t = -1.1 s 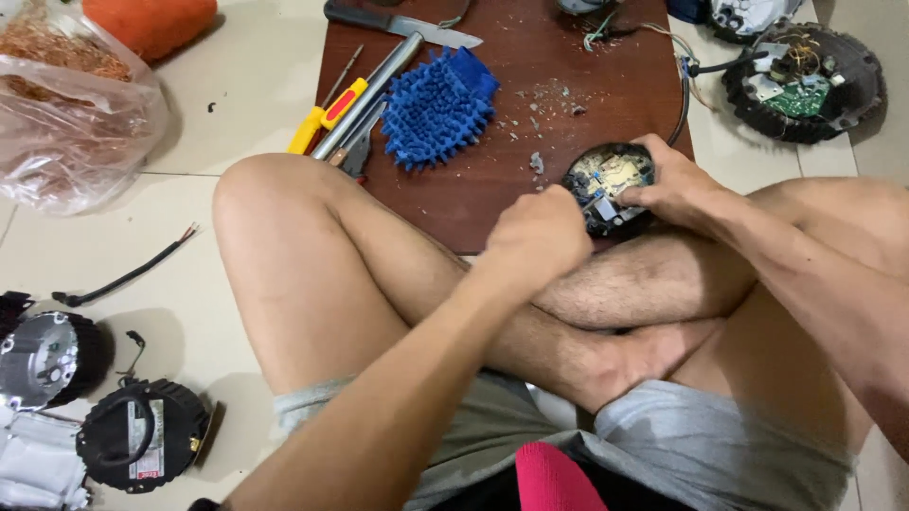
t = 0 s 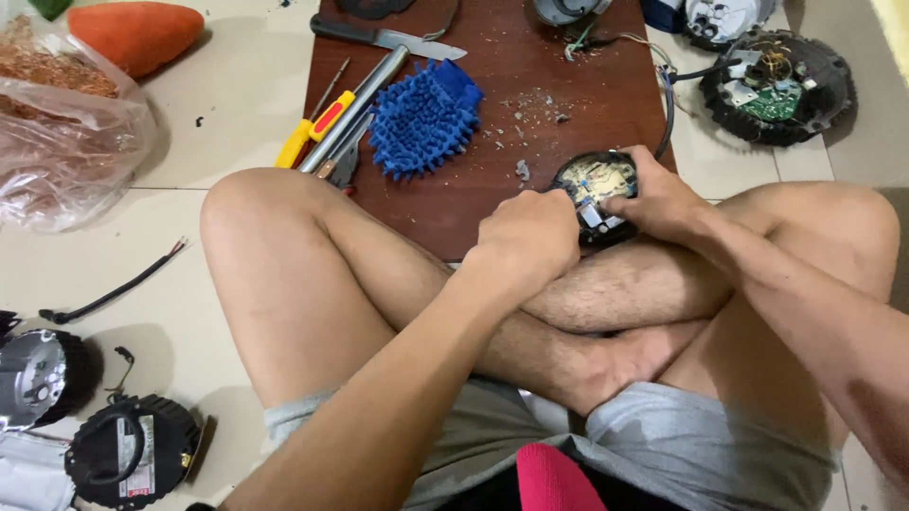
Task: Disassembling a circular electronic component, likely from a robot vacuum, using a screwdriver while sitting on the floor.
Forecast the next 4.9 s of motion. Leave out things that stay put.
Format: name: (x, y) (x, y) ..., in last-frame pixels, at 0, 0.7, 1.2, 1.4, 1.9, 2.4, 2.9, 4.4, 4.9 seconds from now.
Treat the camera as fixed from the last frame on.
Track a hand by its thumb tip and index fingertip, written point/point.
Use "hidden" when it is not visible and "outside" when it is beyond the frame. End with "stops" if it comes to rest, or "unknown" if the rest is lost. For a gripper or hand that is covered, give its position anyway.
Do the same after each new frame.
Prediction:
round black housing with cream circuit board: (596, 196) (592, 188) (602, 168) (645, 78) (654, 68) (667, 87) (621, 174) (622, 163) (626, 166)
screwdriver with blue handle: hidden (538, 220) (530, 201) (514, 180) (521, 193) (515, 192) (553, 220) (464, 185) (464, 185)
left hand: (551, 238)/(552, 242) (533, 241)/(532, 237) (522, 224)/(531, 209) (501, 210)/(506, 188) (511, 215)/(515, 202) (511, 232)/(508, 196) (536, 244)/(549, 230) (437, 162)/(425, 159) (371, 202)/(362, 204)
right hand: (597, 207)/(614, 158) (597, 192)/(625, 158) (599, 178)/(636, 147) (650, 96)/(701, 52) (669, 105)/(680, 52) (668, 102)/(698, 73) (635, 165)/(639, 127) (636, 161)/(662, 140) (646, 168)/(673, 135)

